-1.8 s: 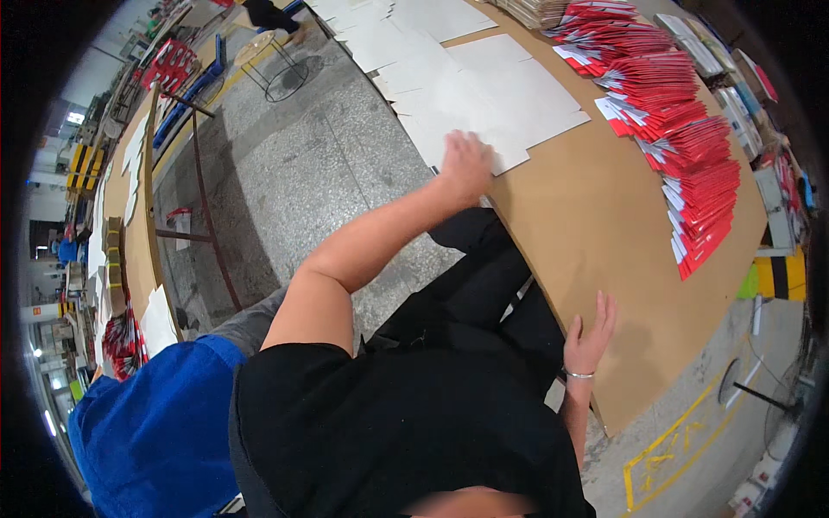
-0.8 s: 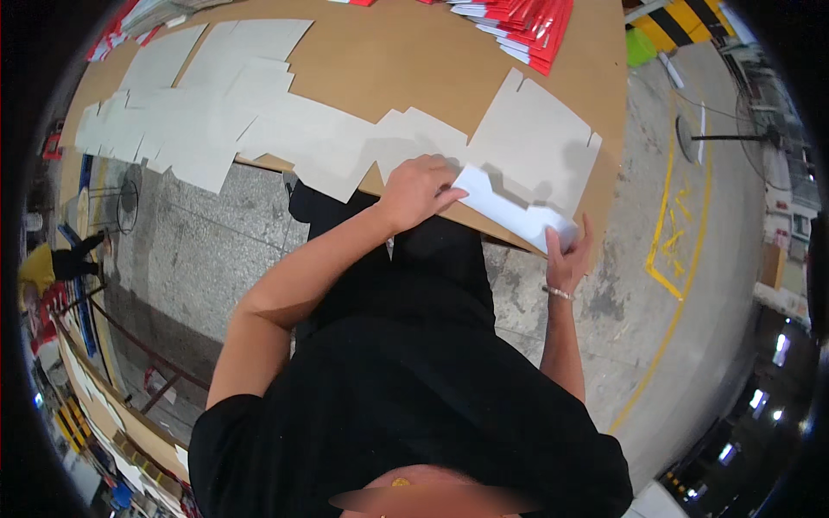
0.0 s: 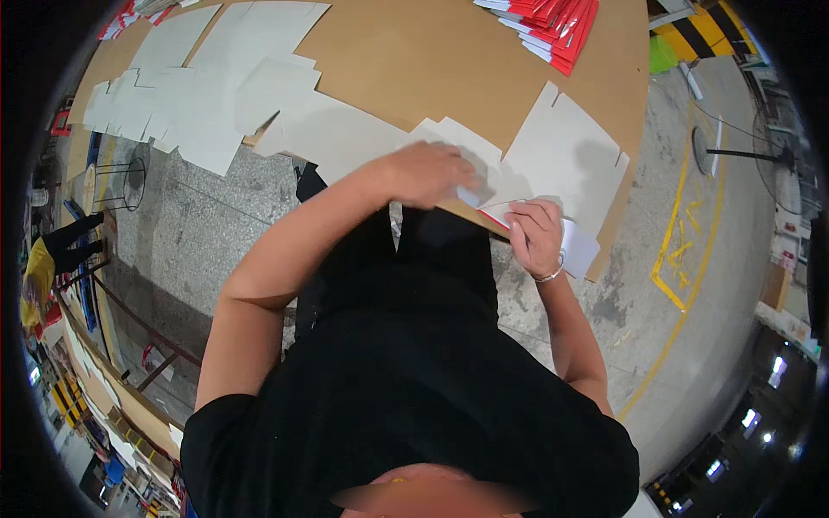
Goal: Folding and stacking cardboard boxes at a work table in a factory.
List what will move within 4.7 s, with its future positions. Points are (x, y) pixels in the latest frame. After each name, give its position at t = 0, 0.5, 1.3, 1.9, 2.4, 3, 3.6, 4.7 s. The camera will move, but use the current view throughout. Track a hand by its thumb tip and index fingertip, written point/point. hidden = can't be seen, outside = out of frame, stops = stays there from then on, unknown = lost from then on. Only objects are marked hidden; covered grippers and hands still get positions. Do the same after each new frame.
red and white cardboard box blank: (499, 175) (509, 192) (447, 156) (476, 153) (473, 150) (499, 152) (503, 154) (575, 162)
left hand: (441, 206)/(480, 189) (479, 250)/(510, 221) (372, 194)/(383, 151) (409, 161)/(413, 133) (360, 114)/(335, 78) (427, 175)/(449, 144) (436, 171)/(457, 140) (403, 135)/(404, 101)
right hand: (507, 226)/(511, 217) (505, 248)/(488, 262) (452, 198)/(448, 160) (481, 201)/(480, 169) (480, 208)/(478, 167) (473, 205)/(450, 185) (466, 204)/(462, 170) (601, 232)/(617, 212)

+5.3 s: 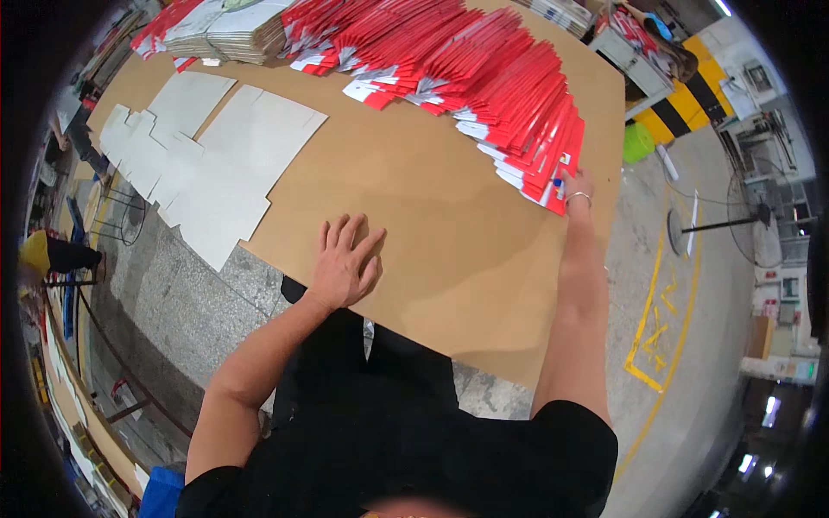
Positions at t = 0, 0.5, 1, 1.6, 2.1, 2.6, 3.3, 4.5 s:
red and white cardboard box blank: (565, 162) (538, 146) stops
red and white cardboard box blank: (233, 168) (233, 168) (229, 178) (400, 274) (427, 289) (427, 293) (402, 269) (435, 274)
left hand: (365, 265)/(371, 234) (364, 262)/(371, 232) (300, 224)/(274, 192) (363, 336)/(381, 298) (395, 339)/(421, 316) (400, 336)/(428, 314) (363, 359)/(362, 318) (300, 257)/(299, 224)
right hand: (551, 169)/(564, 168) (537, 150)/(538, 148) (527, 306)/(531, 288) (473, 363)/(464, 340) (429, 341)/(430, 322) (418, 371)/(422, 360) (439, 330)/(430, 300) (431, 327)/(427, 294)

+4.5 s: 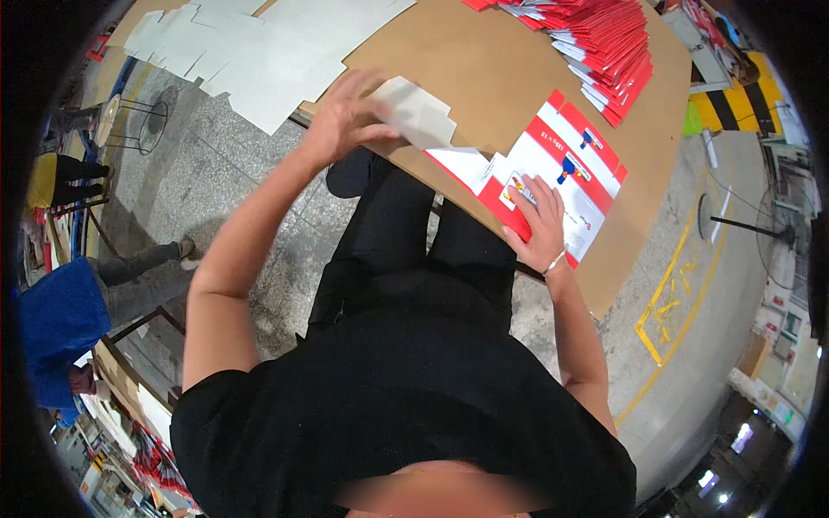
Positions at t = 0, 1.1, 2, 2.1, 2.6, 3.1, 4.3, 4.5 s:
red and white cardboard box blank: (518, 175) (547, 173) (551, 182) (540, 180) (627, 210) (635, 104) (639, 90) (639, 90)
red and white cardboard box blank: (285, 52) (285, 52) (285, 52) (285, 52) (285, 52) (285, 52) (434, 134) (460, 150)
left hand: (384, 126)/(394, 91) (463, 182)/(490, 159) (493, 168)/(494, 136) (479, 147)/(476, 112) (444, 141)/(454, 110) (438, 147)/(450, 116) (470, 154)/(457, 100) (410, 215)/(452, 161)
right hand: (507, 226)/(512, 190) (498, 223)/(489, 198) (499, 225)/(493, 198) (534, 243)/(530, 216) (637, 262)/(650, 245) (632, 105)/(638, 109) (466, 256)/(460, 217) (518, 267)/(523, 240)

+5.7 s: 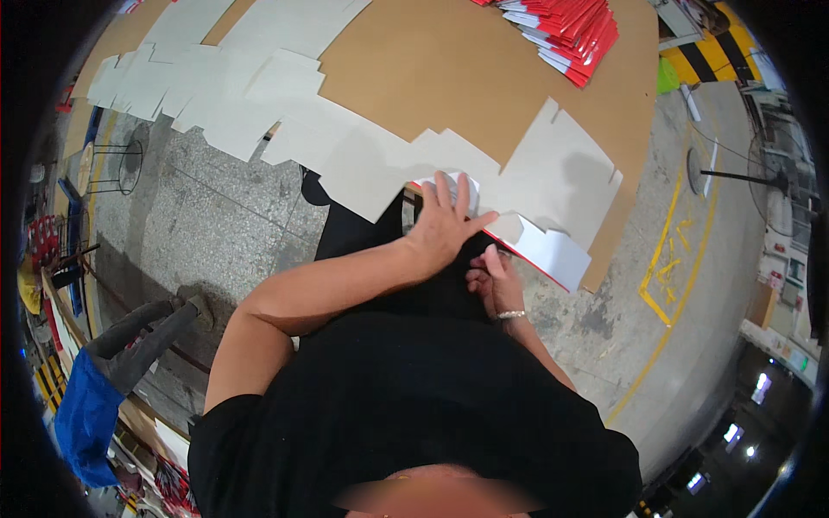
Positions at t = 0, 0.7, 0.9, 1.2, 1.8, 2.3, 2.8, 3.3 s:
red and white cardboard box blank: (499, 194) (445, 143) (457, 156) (487, 159) (486, 152) (503, 157) stops
left hand: (462, 239)/(495, 212) (380, 210)/(390, 154) (381, 185)/(397, 158) (411, 165)/(412, 151) (356, 144)/(360, 95) (418, 154)/(457, 135) (434, 170)/(455, 142) (448, 166)/(464, 136)
right hand: (492, 246)/(484, 251) (463, 191)/(461, 157) (461, 203)/(458, 167) (503, 217)/(496, 189) (490, 214)/(487, 179) (490, 209)/(474, 184) (482, 212)/(463, 194) (477, 208)/(468, 179)

